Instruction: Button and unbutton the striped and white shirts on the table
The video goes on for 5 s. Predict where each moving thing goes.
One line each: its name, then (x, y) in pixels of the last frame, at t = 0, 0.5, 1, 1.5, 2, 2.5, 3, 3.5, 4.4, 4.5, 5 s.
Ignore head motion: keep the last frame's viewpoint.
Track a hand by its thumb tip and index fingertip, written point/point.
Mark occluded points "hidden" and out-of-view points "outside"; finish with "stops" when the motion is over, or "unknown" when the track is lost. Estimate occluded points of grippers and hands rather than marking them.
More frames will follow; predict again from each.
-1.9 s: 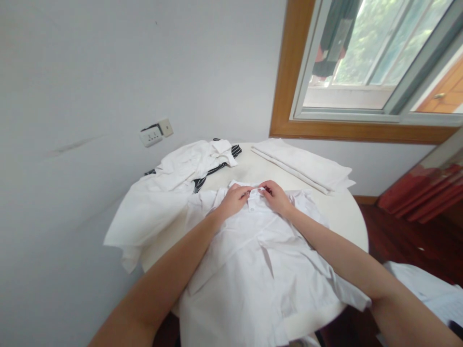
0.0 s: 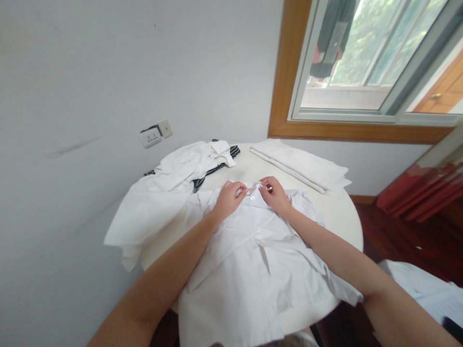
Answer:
left hand: (246, 191)/(247, 191) (250, 197)/(258, 193) (254, 199)/(258, 192) (251, 197)/(254, 195) (249, 198)/(254, 193) (252, 196)/(256, 192) (251, 198)/(254, 193) stops
right hand: (261, 188)/(261, 186) (266, 185)/(266, 186) (269, 185)/(269, 185) (260, 200)/(251, 191) (258, 194)/(257, 193) (258, 194)/(257, 193) (261, 193)/(256, 190) (259, 194)/(251, 190) (255, 197)/(252, 193) stops

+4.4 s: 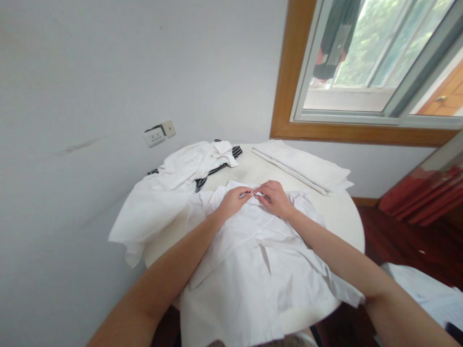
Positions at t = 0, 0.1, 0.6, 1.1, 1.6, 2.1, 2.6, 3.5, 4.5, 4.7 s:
left hand: (252, 194)/(254, 192) (252, 195)/(254, 193) (253, 196)/(254, 195) (253, 198)/(255, 198) (252, 199)/(256, 196) (252, 196)/(255, 196) (249, 191)/(251, 191) (239, 183)/(242, 183) (254, 196)/(260, 193) (254, 196)/(260, 193)
right hand: (257, 197)/(254, 193) (257, 197)/(254, 193) (257, 198)/(251, 195) (256, 199)/(253, 197) (257, 197)/(255, 198) (259, 197)/(255, 197) (262, 195)/(256, 193) (273, 188)/(264, 178) (262, 187)/(260, 190) (261, 188)/(260, 190)

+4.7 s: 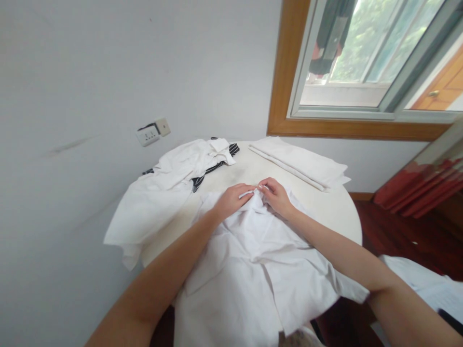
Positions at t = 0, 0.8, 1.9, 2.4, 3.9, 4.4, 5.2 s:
white button-up shirt: (254, 260) (256, 261) (254, 256) (256, 222) (257, 230) stops
left hand: (253, 194)/(258, 191) (250, 193)/(252, 193) (238, 181)/(238, 183) (217, 170)/(218, 171) (250, 194)/(255, 185) (251, 194)/(257, 189) (254, 196)/(252, 197)
right hand: (259, 186)/(258, 188) (260, 201)/(253, 192) (265, 190)/(262, 189) (287, 173)/(283, 174) (264, 190)/(258, 189) (262, 189)/(260, 188) (259, 199)/(252, 194)

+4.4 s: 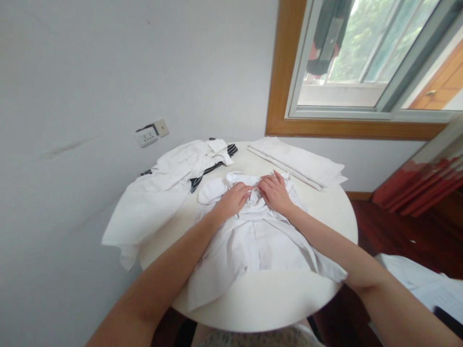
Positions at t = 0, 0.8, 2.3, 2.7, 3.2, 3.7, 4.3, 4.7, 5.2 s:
white button-up shirt: (255, 227) (255, 230) (251, 222) (249, 214) (251, 226) stops
left hand: (249, 195)/(255, 189) (252, 196)/(249, 197) (226, 177)/(225, 176) (228, 177)/(225, 167) (254, 212)/(258, 209) (249, 217)/(240, 223) (252, 193)/(255, 179) (255, 197)/(261, 188) (249, 191)/(254, 186)
right hand: (260, 190)/(257, 188) (257, 199)/(250, 194) (270, 183)/(270, 185) (275, 180)/(274, 181) (269, 184)/(263, 183) (286, 169)/(284, 170) (271, 181)/(266, 180) (277, 180)/(271, 180) (276, 175)/(272, 177)

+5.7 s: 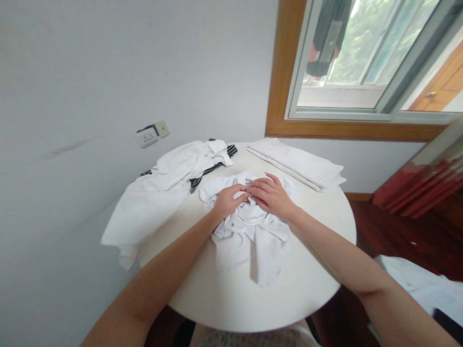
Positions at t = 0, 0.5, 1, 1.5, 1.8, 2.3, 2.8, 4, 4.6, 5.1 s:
white button-up shirt: (250, 224) (250, 224) (248, 221) (244, 206) (244, 210) (250, 233) (247, 216) (254, 191) (253, 189) (242, 194)
left hand: (249, 194)/(249, 192) (253, 200)/(250, 200) (222, 174)/(224, 177) (222, 178)/(222, 169) (234, 189)/(229, 173) (224, 182)/(226, 181) (209, 173)/(212, 165) (233, 143)/(236, 147) (256, 184)/(239, 151) (244, 169)/(241, 157)
right hand: (254, 199)/(245, 191) (250, 201)/(252, 199) (264, 189)/(260, 190) (271, 182)/(267, 174) (254, 201)/(256, 199) (267, 198)/(267, 183) (282, 181)/(279, 177) (281, 159)/(281, 154) (256, 149)/(253, 147) (243, 154)/(237, 152)

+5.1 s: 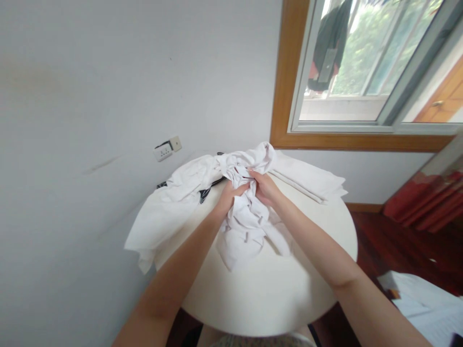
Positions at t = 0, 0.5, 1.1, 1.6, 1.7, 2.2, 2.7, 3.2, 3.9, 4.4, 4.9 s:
white button-up shirt: (247, 206) (206, 191) (174, 180) (171, 182) (171, 182) (170, 188) stops
folded white cloth: (304, 174) (304, 174) (304, 174) (300, 170) (301, 170) (299, 164) (295, 164) (288, 186) (268, 199) (260, 211) (256, 204)
right hand: (249, 170)/(244, 168) (263, 191)/(262, 178) (296, 184)/(295, 177) (317, 190)/(316, 188) (320, 189)/(320, 188) (313, 175)/(313, 165) (309, 164)/(307, 154) (326, 166)/(314, 159) (332, 175)/(325, 173) (280, 208)/(276, 199) (263, 207)/(266, 197)

